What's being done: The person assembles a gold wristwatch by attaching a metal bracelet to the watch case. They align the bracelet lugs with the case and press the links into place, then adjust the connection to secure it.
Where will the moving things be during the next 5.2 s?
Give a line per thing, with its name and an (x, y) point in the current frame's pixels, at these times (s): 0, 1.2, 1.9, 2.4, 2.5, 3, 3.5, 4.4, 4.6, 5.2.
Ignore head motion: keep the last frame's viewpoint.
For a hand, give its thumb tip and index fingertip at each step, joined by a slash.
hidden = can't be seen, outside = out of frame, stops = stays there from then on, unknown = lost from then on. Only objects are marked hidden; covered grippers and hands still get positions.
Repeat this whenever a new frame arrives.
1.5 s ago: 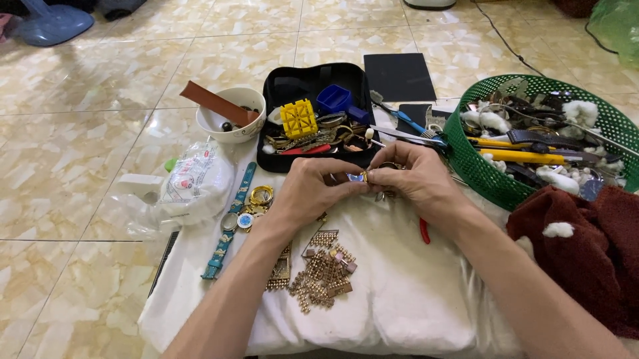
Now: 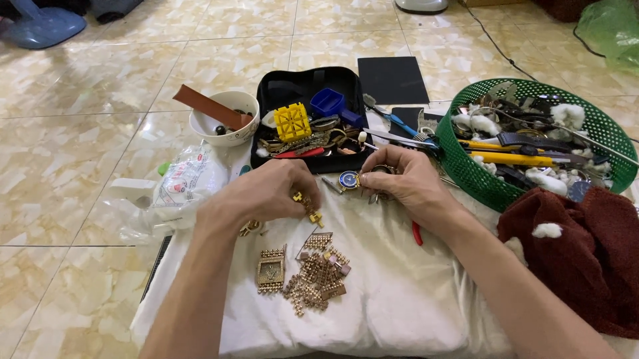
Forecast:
gold link bracelet segment: (308, 207) (323, 187) (346, 182) stops
left hand: (295, 212)/(321, 209) (310, 174)/(333, 176) (349, 194)/(349, 167) (348, 198)/(351, 168) (349, 197)/(350, 168) (352, 195)/(353, 172) (349, 190)/(348, 167) (346, 194)/(342, 171) stops

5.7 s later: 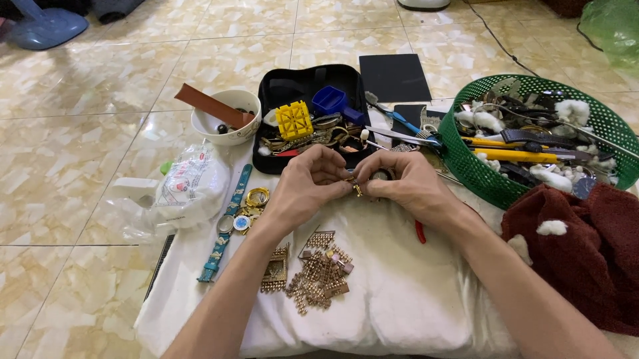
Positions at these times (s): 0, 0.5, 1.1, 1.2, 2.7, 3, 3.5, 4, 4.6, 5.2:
gold link bracelet segment: (352, 185) (353, 188) (355, 181) (355, 182) (355, 177) (355, 175) (356, 174) (356, 174) (343, 167) (347, 159)
left hand: (348, 189)/(345, 167) (349, 190)/(341, 167) (349, 186)/(351, 174) (349, 184)/(351, 173) (351, 180)/(355, 167) (351, 178)/(355, 166) (355, 182)/(356, 163) (354, 181)/(354, 162) (341, 158)/(338, 142) (334, 147)/(336, 141)
right hand: (361, 191)/(355, 180) (364, 196)/(352, 187) (367, 192)/(358, 173) (366, 191)/(358, 172) (366, 184)/(359, 163) (364, 185)/(358, 164) (366, 182)/(363, 163) stops

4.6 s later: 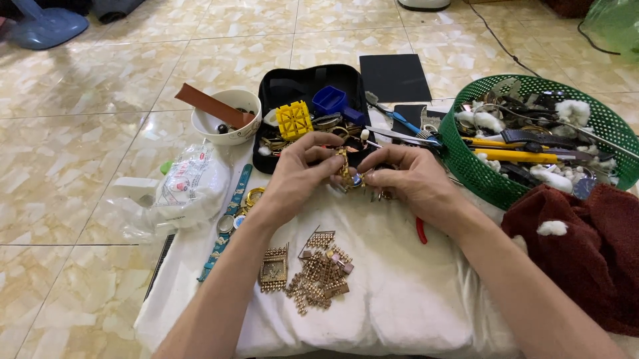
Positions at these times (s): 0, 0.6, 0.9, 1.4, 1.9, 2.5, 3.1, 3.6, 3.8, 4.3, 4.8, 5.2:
left hand: (342, 158)/(340, 142) (335, 147)/(337, 141) (342, 162)/(346, 153) (355, 172)/(358, 170) (344, 156)/(354, 158) (334, 148)/(349, 157) (341, 153)/(347, 155) (352, 167)/(352, 162) (351, 168)/(352, 162) (347, 165)/(350, 161) (349, 170)/(351, 160) (350, 173)/(352, 163)
right hand: (368, 184)/(364, 167) (371, 182)/(364, 164) (376, 175)/(371, 160) (376, 175)/(372, 161) (375, 173)/(371, 155) (377, 171)/(373, 153) (376, 172)/(373, 155) (375, 174)/(369, 159) (374, 175)/(369, 158) (372, 176)/(369, 161) (374, 172)/(373, 153) (374, 172)/(371, 155)

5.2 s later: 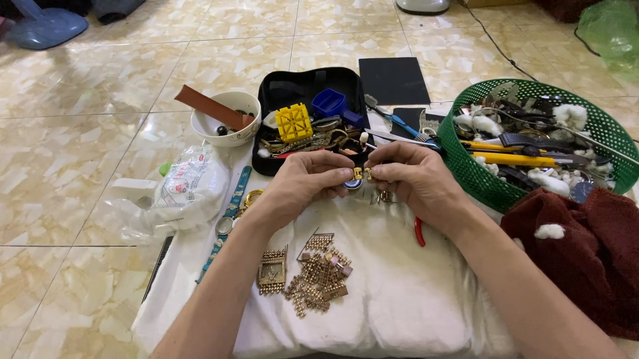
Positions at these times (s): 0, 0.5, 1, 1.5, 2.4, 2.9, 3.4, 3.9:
gold link bracelet segment: (353, 174) (354, 175) (354, 176) (352, 175) (350, 173) (341, 186) (337, 189) (333, 182)
gold bracelet piece with clasp: (369, 174) (366, 174) (366, 175) (365, 177) (366, 175) (370, 173) (383, 166) (365, 203)
left hand: (350, 175)/(351, 164) (349, 178)/(351, 164) (350, 175)/(351, 164) (354, 187)/(352, 167) (346, 174)/(350, 162) (335, 186)/(346, 177) (338, 188)/(346, 179) (338, 193)/(345, 172)
right hand: (373, 173)/(370, 156) (367, 176)/(368, 158) (366, 177)/(365, 160) (366, 181)/(364, 159) (366, 179)/(366, 159) (370, 178)/(370, 157) (380, 165)/(383, 149) (369, 212)/(355, 203)

